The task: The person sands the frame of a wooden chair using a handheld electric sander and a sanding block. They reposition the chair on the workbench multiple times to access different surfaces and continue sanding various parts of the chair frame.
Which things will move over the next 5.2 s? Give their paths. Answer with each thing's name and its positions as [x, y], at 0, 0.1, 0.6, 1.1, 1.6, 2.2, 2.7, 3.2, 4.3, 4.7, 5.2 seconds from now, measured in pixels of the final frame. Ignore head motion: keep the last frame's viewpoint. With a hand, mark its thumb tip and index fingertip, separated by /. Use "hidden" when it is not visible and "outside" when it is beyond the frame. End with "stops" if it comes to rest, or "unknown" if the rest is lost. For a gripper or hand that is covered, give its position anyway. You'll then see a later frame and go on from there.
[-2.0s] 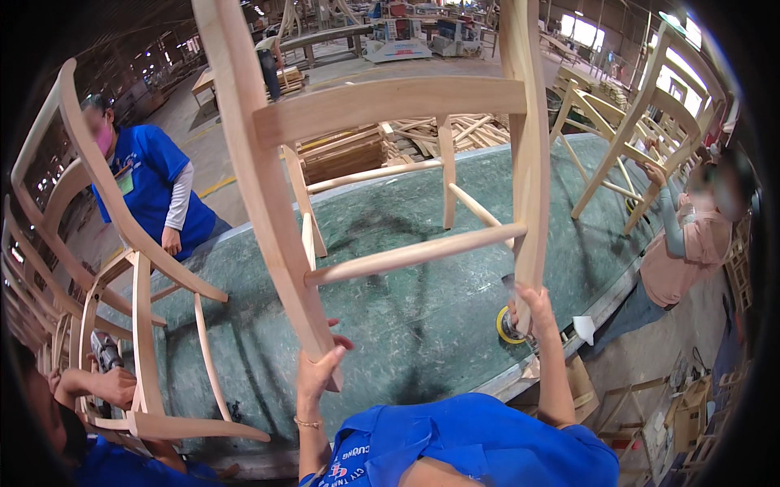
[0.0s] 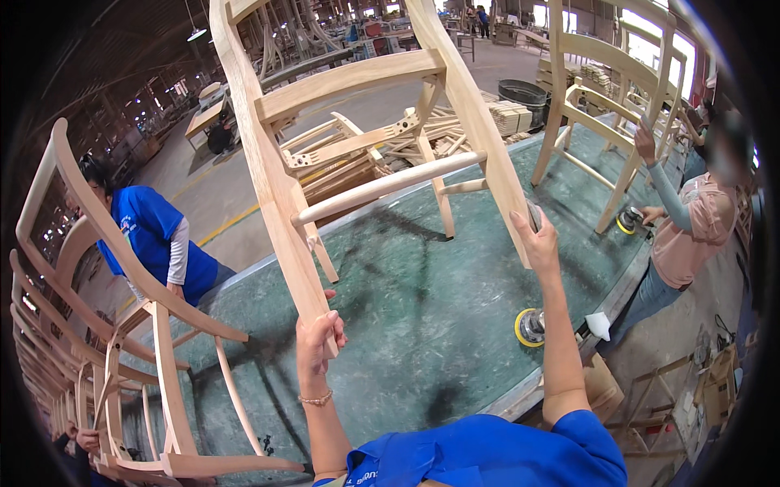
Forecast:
wooden chair frame: [366, 140] [367, 140] [362, 138] [362, 134] [390, 156] [407, 161] [430, 158] [427, 183] [434, 161] [443, 163] [446, 163]
half-round sanding pad: [535, 217] [535, 217] [538, 219] [537, 216] [506, 304] [474, 370] [496, 373] stops
small bag of beige wood filler: hidden hidden hidden hidden hidden [547, 378] [543, 379] [545, 306] [375, 122] [359, 121] [349, 128]
left hand: [332, 311]/[331, 293] [333, 310]/[331, 293] [338, 312]/[335, 294] [338, 312]/[336, 293] [348, 328]/[346, 307] [335, 317]/[332, 299] [390, 333]/[382, 320] [416, 376]/[422, 361] [427, 376]/[431, 369] stops
right hand: [515, 214]/[521, 206] [516, 215]/[522, 207] [519, 214]/[522, 207] [520, 213]/[522, 207] [534, 239]/[536, 230] [467, 378]/[482, 356] [544, 383]/[550, 385] [547, 296]/[528, 287] [353, 146]/[358, 137] [342, 142]/[347, 131] [339, 144]/[349, 138]

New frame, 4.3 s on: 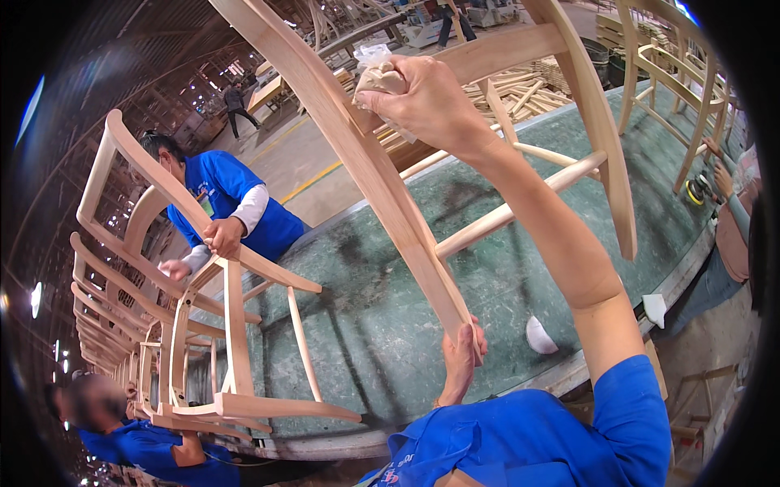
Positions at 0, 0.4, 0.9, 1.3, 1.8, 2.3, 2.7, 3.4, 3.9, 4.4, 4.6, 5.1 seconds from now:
wooden chair frame: [469, 110] [478, 110] [480, 110] [478, 109] [458, 140] [484, 125] [482, 125] [473, 91] [487, 100] [494, 92] [485, 99] [486, 98]
small bag of beige wood filler: [379, 75] [363, 77] [353, 85] [363, 109] [508, 174] [545, 363] [550, 377] stops
white folded sanding sheet: [654, 308] [654, 308] [654, 308] [654, 308] [654, 308] [654, 308] [649, 305] [478, 115] [391, 112] [390, 96] [418, 125] [428, 120]
left hand: [463, 325]/[473, 320] [464, 325]/[474, 320] [464, 322]/[474, 317] [463, 321]/[474, 317] [462, 310]/[476, 310] [456, 289]/[466, 286] [450, 289]/[463, 288] [473, 295]/[481, 296] [482, 303]/[488, 305] stops
right hand: [363, 99]/[372, 91] [354, 97]/[360, 87] [352, 99]/[361, 93] [360, 119]/[369, 112] [476, 187]/[475, 173] [539, 370]/[545, 362] [646, 310]/[668, 298] [473, 114]/[464, 98] [405, 115]/[381, 95] [390, 96]/[371, 79] [421, 123]/[400, 106] [423, 110]/[395, 91]

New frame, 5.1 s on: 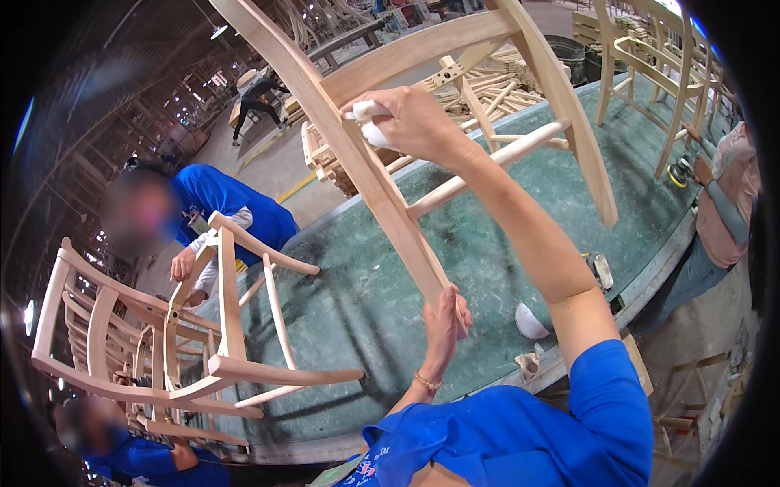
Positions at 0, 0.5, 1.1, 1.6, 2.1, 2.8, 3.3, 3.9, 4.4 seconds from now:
wooden chair frame: [439, 97] [437, 97] [450, 102] [464, 105] [442, 93] [433, 97] [425, 108] [496, 137] [535, 148]
white folded sanding sheet: [372, 122] [373, 118] [347, 95] [611, 260] [631, 298] [633, 312] [633, 312] [633, 312] hidden
left hand: [445, 287]/[454, 290] [446, 289]/[456, 291] [453, 288]/[459, 289] [435, 270]/[440, 271] [440, 271]/[441, 273] [453, 267]/[448, 257] [430, 273]/[435, 252] [415, 232]/[397, 228] [401, 265]/[391, 268]
right hand: [373, 113]/[348, 98] [371, 112]/[351, 97] [344, 98]/[326, 82] [606, 253]/[599, 259] [632, 299]/[638, 303] [530, 279]/[544, 252] [420, 290]/[441, 258] [627, 276]/[646, 246] [635, 316]/[644, 293]

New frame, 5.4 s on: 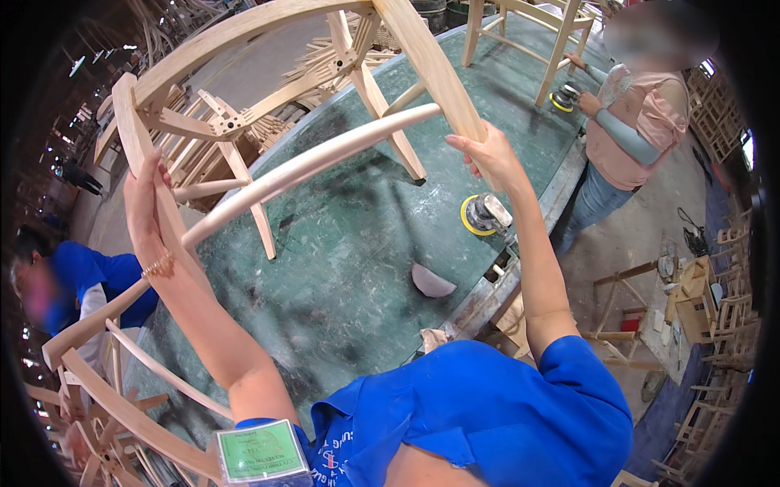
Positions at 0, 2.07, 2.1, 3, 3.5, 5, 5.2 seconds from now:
wooden chair frame: [292, 116] [275, 143] [270, 142] [292, 80] [294, 67] [297, 70] [299, 71]
small bag of beige wood filler: [435, 338] [435, 338] [435, 338] [384, 159] [382, 41] [391, 16] [392, 19]
left hand: [156, 148]/[160, 160] [130, 171]/[135, 177] [127, 171]/[133, 176] [153, 167]/[150, 182] [154, 162]/[152, 178] stops
right hand: [449, 138]/[462, 130] [534, 244]/[526, 251] [518, 248]/[511, 255] [393, 128]/[378, 135] [396, 25]/[386, 21] [406, 1]/outside [403, 4]/[397, 3]

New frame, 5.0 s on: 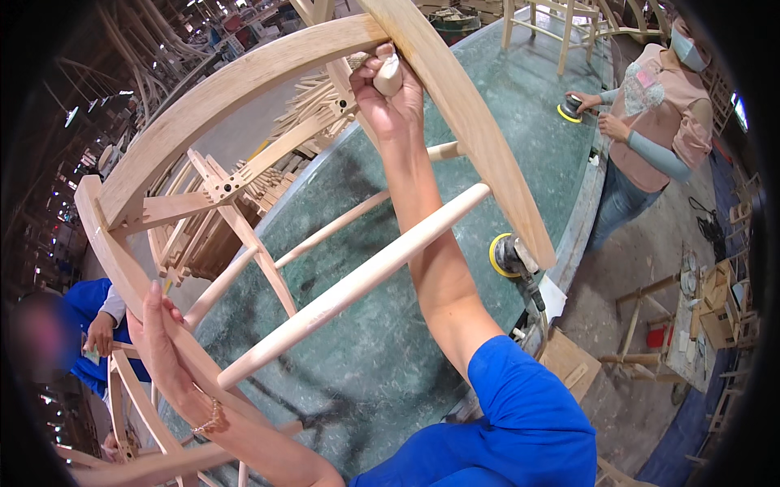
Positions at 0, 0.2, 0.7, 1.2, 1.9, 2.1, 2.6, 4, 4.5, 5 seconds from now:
wooden chair frame: [286, 152] [288, 153] [291, 152] [290, 149] [293, 146] [293, 146] [296, 149] [372, 346] [471, 196] [395, 290]
small bag of beige wood filler: [388, 73] [389, 76] [395, 74] [390, 92] [385, 98] [387, 93] [394, 128] [430, 387] stops
left hand: [151, 282]/[152, 289] [151, 280]/[153, 289] [153, 276]/[152, 284] [156, 267]/[151, 276] [154, 247]/[152, 256] [154, 249]/[153, 259] [155, 248]/[155, 257] [369, 444]/[363, 440] [443, 283]/[429, 282] [444, 319]/[423, 307]
right hand: [403, 47]/[394, 46] [400, 50]/[391, 50] [408, 48]/[397, 47] [380, 75]/[392, 58] [379, 102]/[391, 51] [384, 89]/[392, 41] [387, 130]/[409, 83] [540, 288]/[569, 258] [529, 203]/[551, 168] [470, 334]/[472, 299]

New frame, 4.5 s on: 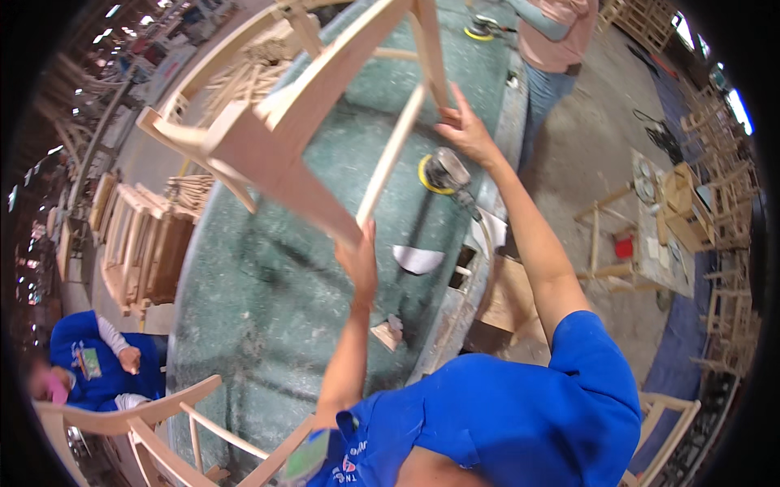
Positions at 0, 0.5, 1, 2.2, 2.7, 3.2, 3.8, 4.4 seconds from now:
wooden chair frame: [317, 103] [268, 209] stops
wooden chair frame: [146, 444] [146, 444] [146, 444] [146, 444] [146, 444] [196, 445] [143, 413] [134, 394]
half-round sanding pad: [417, 259] [407, 255] [440, 316] hidden hidden hidden hidden hidden
small bag of beige wood filler: [389, 331] [389, 331] [420, 363] [413, 401] stops
orbital sander with yellow disc: [444, 172] [444, 172] [444, 172] [434, 229] [382, 309] stops
left hand: [368, 220]/[355, 224] [382, 259]/[361, 253] [425, 372]/[414, 362] [379, 415]/[366, 414] outside outside outside outside
right hand: [440, 124]/[456, 87] [416, 269]/[406, 232] [458, 327]/[434, 299] [438, 230]/[423, 190] [339, 338]/[310, 294] [282, 333]/[286, 313] [236, 307]/[242, 303] [213, 295]/[213, 285]

